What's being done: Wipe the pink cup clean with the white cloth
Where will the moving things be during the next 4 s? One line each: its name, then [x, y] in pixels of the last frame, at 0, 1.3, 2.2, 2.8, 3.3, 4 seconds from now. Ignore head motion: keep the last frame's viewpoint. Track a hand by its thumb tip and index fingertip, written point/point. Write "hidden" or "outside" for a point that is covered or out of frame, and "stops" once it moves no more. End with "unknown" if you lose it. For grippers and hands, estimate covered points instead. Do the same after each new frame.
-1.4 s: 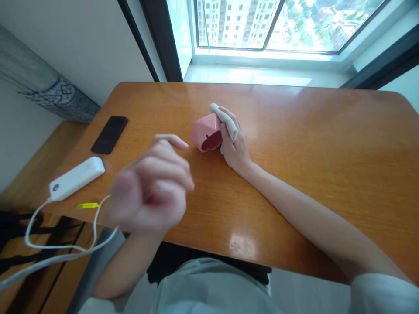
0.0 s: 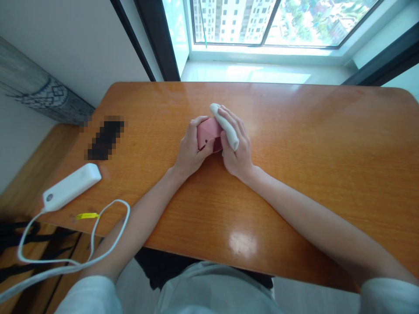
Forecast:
white cloth: [227, 126] [233, 123] [224, 127] [234, 122] [229, 125] [236, 122]

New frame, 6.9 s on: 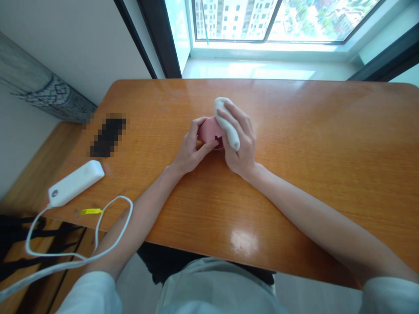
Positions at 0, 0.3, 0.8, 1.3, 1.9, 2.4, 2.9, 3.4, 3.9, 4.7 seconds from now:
pink faceted cup: [211, 133] [216, 129] [211, 132] [205, 133] [215, 131] [207, 131] [214, 125] [224, 109] [233, 91] [229, 93]
white cloth: [227, 124] [240, 118] [229, 123] [220, 125] [239, 118] [224, 121] [237, 113] [247, 101] [254, 86] [249, 82]
left hand: [218, 144]/[210, 122] [218, 143]/[209, 122] [217, 143]/[210, 122] [215, 140]/[209, 123] [216, 141]/[209, 123] [215, 139]/[208, 122] [215, 134]/[207, 119] [225, 112]/[219, 101] [234, 92]/[229, 83] [233, 94]/[227, 86]
right hand: [225, 131]/[218, 110] [238, 121]/[223, 105] [226, 130]/[217, 109] [220, 140]/[211, 115] [234, 125]/[221, 106] [224, 130]/[214, 111] [235, 115]/[222, 103] [248, 98]/[237, 93] [256, 80]/[244, 82] [251, 82]/[241, 72]

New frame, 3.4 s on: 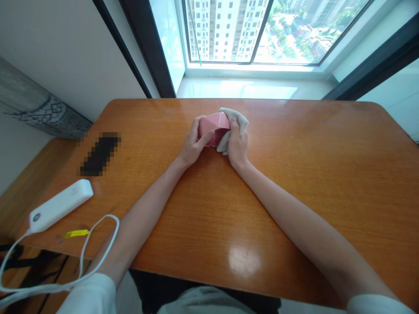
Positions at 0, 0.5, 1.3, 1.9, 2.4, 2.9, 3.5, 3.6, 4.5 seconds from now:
pink faceted cup: [214, 128] [222, 112] [219, 114] [219, 115] [215, 114] [218, 156] [213, 158] [217, 153] [215, 153]
white cloth: [235, 121] [242, 106] [236, 105] [238, 106] [231, 106] [237, 148] [233, 149] [241, 144] [239, 145]
left hand: [215, 132]/[209, 121] [223, 113]/[218, 104] [222, 115]/[217, 107] [222, 115]/[217, 107] [221, 116]/[216, 108] [224, 165]/[217, 149] [219, 165]/[213, 147] [217, 162]/[211, 146] [213, 164]/[208, 146]
right hand: [236, 119]/[226, 113] [242, 102]/[233, 103] [237, 105]/[228, 95] [236, 106]/[229, 96] [231, 110]/[226, 95] [233, 161]/[229, 137] [230, 159]/[221, 139] [238, 147]/[226, 132] [236, 143]/[223, 134]

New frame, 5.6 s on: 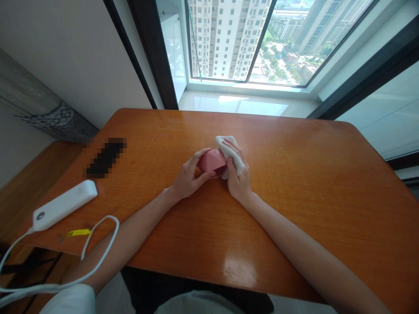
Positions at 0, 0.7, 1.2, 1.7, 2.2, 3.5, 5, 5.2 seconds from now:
white cloth: [230, 154] [220, 158] [232, 154] [234, 153] [224, 158] [232, 153] [233, 154] [224, 158]
right hand: [228, 159]/[219, 144] [218, 170]/[213, 151] [228, 159]/[220, 145] [231, 157]/[221, 144] [224, 164]/[217, 147] [230, 157]/[220, 143] [229, 159]/[221, 144] [223, 165]/[217, 148]

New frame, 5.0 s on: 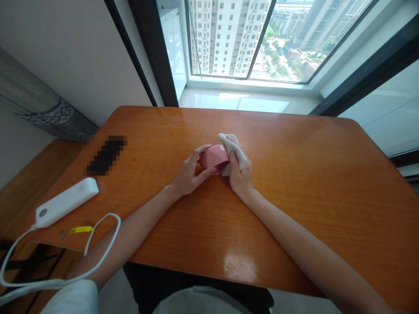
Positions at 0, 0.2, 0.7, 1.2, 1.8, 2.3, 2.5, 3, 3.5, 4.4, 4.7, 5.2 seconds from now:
pink faceted cup: [214, 159] [209, 159] [212, 159] [215, 158] [209, 159] [215, 159] [204, 161] [212, 157] [217, 164] [210, 162] [203, 165] [210, 161]
white cloth: [234, 150] [224, 155] [229, 151] [234, 150] [226, 152] [235, 150] [219, 158] [230, 151] [233, 153] [226, 153] [218, 160] [227, 153]
left hand: [214, 170]/[210, 147] [214, 171]/[210, 148] [214, 171]/[209, 148] [214, 171]/[210, 148] [214, 171]/[209, 148] [215, 171]/[210, 148] [214, 171]/[209, 148] [215, 170]/[209, 147] [220, 181]/[217, 156] [219, 175]/[211, 153] stops
right hand: [230, 156]/[222, 140] [224, 162]/[218, 145] [226, 158]/[219, 143] [231, 155]/[222, 140] [225, 161]/[217, 144] [232, 155]/[223, 140] [220, 168]/[213, 149] [228, 157]/[220, 143] [233, 159]/[226, 144] [226, 164]/[217, 148] [220, 170]/[213, 152] [226, 163]/[218, 146]

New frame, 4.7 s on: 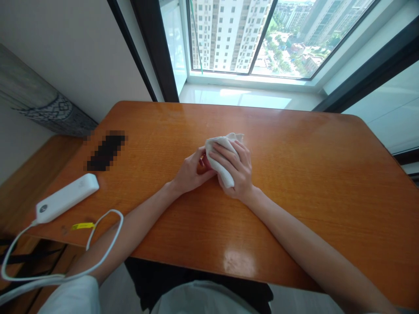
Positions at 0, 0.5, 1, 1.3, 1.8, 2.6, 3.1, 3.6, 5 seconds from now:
pink faceted cup: [205, 161] [213, 158] [217, 156] [215, 157] [216, 157] [213, 159] [202, 160] [212, 157] [201, 161]
white cloth: [221, 156] [230, 149] [238, 147] [233, 149] [234, 150] [230, 151] [220, 160] [230, 151] [223, 160]
right hand: [223, 166]/[216, 148] [229, 160]/[221, 142] [234, 155]/[229, 136] [230, 159]/[223, 141] [230, 159]/[225, 139] [228, 161]/[223, 141] [218, 173]/[210, 153] [226, 162]/[220, 143] [218, 175]/[212, 150]

